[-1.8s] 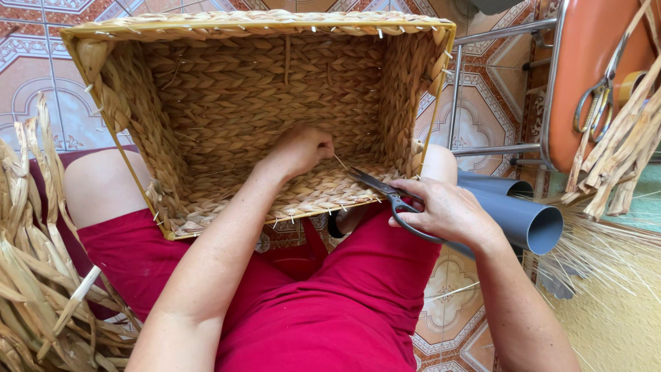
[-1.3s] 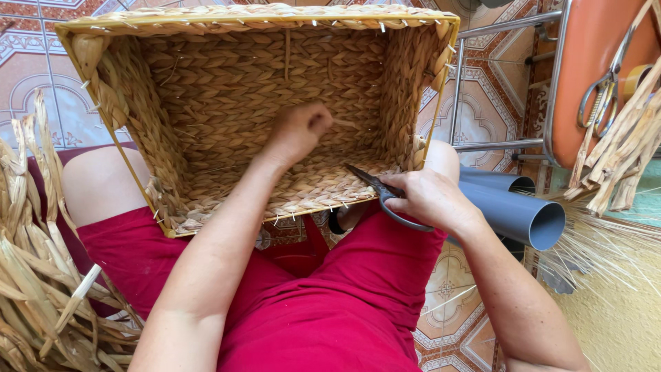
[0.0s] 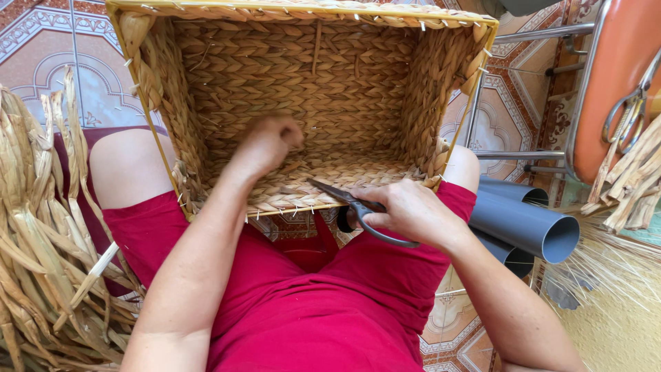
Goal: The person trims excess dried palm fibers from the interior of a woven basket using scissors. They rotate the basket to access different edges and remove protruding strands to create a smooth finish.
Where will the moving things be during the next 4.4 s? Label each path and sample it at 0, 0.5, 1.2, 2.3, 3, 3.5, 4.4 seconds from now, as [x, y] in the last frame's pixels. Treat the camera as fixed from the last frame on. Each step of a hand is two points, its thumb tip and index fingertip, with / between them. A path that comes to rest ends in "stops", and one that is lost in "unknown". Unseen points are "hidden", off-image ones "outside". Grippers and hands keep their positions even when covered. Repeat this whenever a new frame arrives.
scissors with dark gray handles: [355, 204] [375, 190] [327, 187] [341, 183] [330, 186] [329, 187] [323, 186]
small bits of dried palm fiber: [316, 147] [311, 148] [277, 138] hidden hidden hidden hidden
left hand: [299, 140]/[302, 143] [292, 163]/[293, 166] [277, 163]/[273, 161] [276, 160]/[277, 157] [276, 168]/[278, 165] [279, 169]/[273, 169] [281, 167]/[279, 168]
right hand: [363, 220]/[351, 192] [378, 203]/[373, 177] [324, 212]/[324, 175] [339, 202]/[334, 168] [332, 202]/[323, 174] [333, 203]/[324, 175] [329, 200]/[318, 175]

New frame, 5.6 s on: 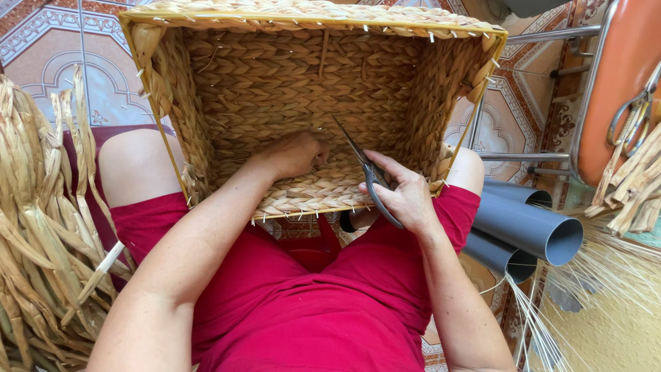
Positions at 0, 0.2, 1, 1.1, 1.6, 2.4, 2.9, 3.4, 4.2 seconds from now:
scissors with dark gray handles: [368, 167] [367, 176] [345, 182] [348, 183] [369, 187] [369, 193] [349, 194] [341, 199] [382, 193]
left hand: [311, 162]/[319, 162] [307, 163]/[315, 163] [306, 159]/[306, 158] [304, 150]/[304, 146] [306, 168]/[306, 164] [291, 175]/[291, 166] [287, 180]/[286, 176] [288, 183]/[286, 179] [288, 173]/[292, 168]
right hand: [361, 188]/[370, 153] [361, 194]/[368, 161] [345, 197]/[342, 171] [351, 195]/[343, 171] [371, 209]/[366, 174] [371, 218]/[364, 178] [355, 218]/[343, 182] [346, 218]/[334, 190] [386, 216]/[377, 181]

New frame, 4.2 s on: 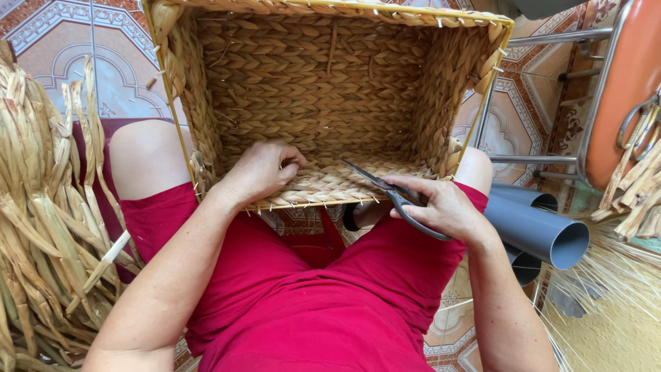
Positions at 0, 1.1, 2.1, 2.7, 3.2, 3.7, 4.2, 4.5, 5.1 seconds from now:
scissors with dark gray handles: [391, 191] [364, 207] [296, 192] [317, 196] [305, 198] [322, 191] [408, 173] [405, 177] [388, 185]
left hand: [298, 169]/[302, 164] [315, 171]/[310, 168] [257, 160]/[252, 161] [245, 164]/[243, 162] [241, 186]/[241, 173] [244, 155]/[247, 151] [251, 172]/[250, 172] [291, 156]/[307, 153] [334, 160]/[335, 156]
right hand: [395, 214]/[387, 180] [373, 227]/[356, 192] [302, 215]/[292, 179] [327, 217]/[310, 184] [308, 228]/[295, 184] [332, 213]/[316, 177] [403, 193]/[409, 160] [404, 196]/[406, 165] [393, 197]/[389, 173]

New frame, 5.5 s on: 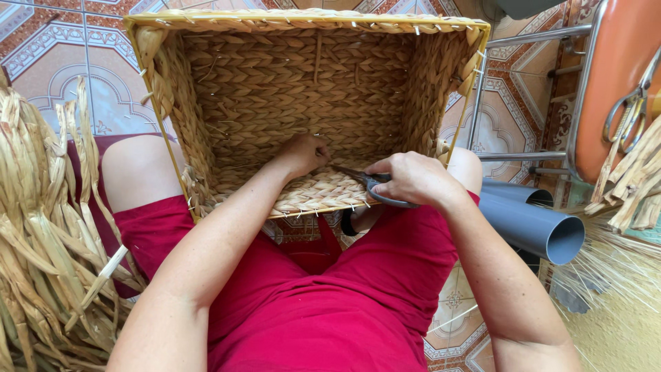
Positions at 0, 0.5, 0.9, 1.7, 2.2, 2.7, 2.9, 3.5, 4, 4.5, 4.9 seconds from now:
scissors with dark gray handles: [369, 181] [366, 179] [364, 180] [472, 168] [484, 169] [484, 167] [482, 167] [447, 165] [457, 163] [451, 176] [636, 126]
small bits of dried palm fiber: hidden hidden hidden hidden hidden hidden hidden hidden hidden [391, 128] [320, 253]
left hand: [325, 160]/[325, 157] [326, 162]/[327, 160] [326, 163]/[327, 161] [313, 163]/[309, 160] [384, 145]/[385, 142] [401, 147]/[391, 142] [399, 150]/[392, 145] [390, 148]/[386, 146] [386, 147]/[388, 145] [378, 131]/[376, 133] [317, 256]/[317, 244]
right hand: [371, 192]/[366, 170] [371, 191]/[366, 169] [370, 192]/[365, 171] [455, 179]/[468, 147] [466, 187]/[470, 151] [463, 190]/[469, 154] [462, 190]/[469, 154] [449, 187]/[449, 161] [413, 174]/[413, 173] [449, 194]/[447, 163] [603, 136]/[628, 124]

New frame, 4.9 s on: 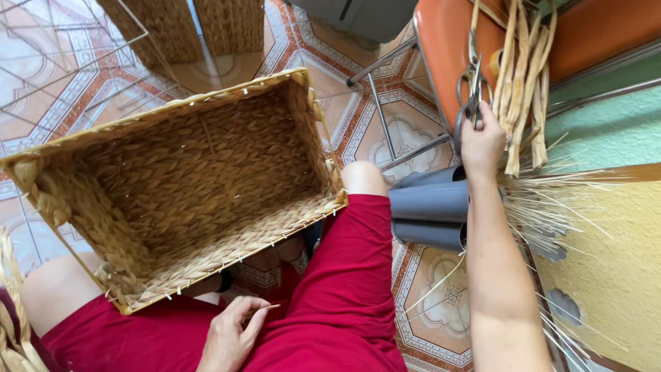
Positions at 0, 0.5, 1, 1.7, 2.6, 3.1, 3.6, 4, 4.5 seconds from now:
rectangular woven basket with yellow rim: [196, 181] [196, 181] [202, 175] [332, 112] [314, 146] [303, 142] [265, 149] [221, 151] [196, 174]
scissors with dark gray handles: [472, 103] [481, 92] stops
left hand: [266, 311]/[265, 300] [76, 277]/[47, 264] [102, 225]/[68, 189] [159, 211]/[199, 194] [120, 116]/[162, 98] [129, 128]/[170, 112] [80, 137]/[125, 94] [81, 174]/[47, 125] [77, 208]/[29, 161]
right hand: [466, 116]/[480, 101] [397, 110]/[395, 100] [321, 142]/[315, 125] [466, 116]/[443, 91] [472, 130]/[440, 107] [446, 124]/[412, 110] [427, 120]/[391, 110] [398, 117]/[376, 123] [353, 128]/[340, 134]

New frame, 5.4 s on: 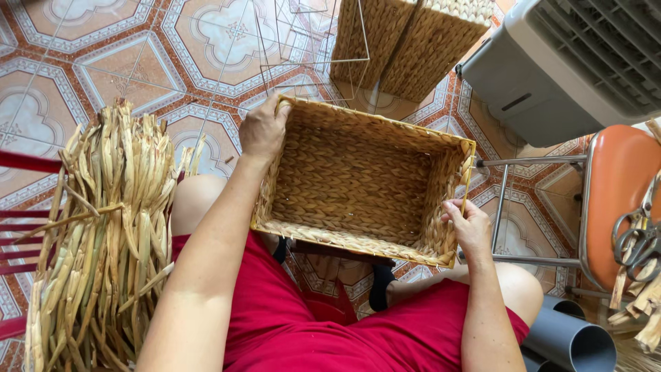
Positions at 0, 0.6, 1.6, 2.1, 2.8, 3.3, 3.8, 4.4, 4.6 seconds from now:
rectangular woven basket with yellow rim: [362, 181] [362, 181] [361, 183] [349, 186] [353, 185] [357, 181] stops
scissors with dark gray handles: [649, 240] [649, 240] [649, 240] [649, 240] outside [480, 225] [477, 216] stops
left hand: [289, 108]/[277, 93] [288, 114]/[279, 97] [275, 158]/[271, 140] [271, 159]/[271, 139] [279, 164]/[271, 143] [287, 164]/[276, 138] stops
right hand: [448, 203]/[448, 204] [444, 205]/[445, 206] [465, 196]/[473, 188] [563, 214]/[573, 207] [656, 265]/outside [507, 236]/[494, 245] [482, 229]/[482, 229] [490, 223]/[483, 228] [488, 218]/[482, 225]

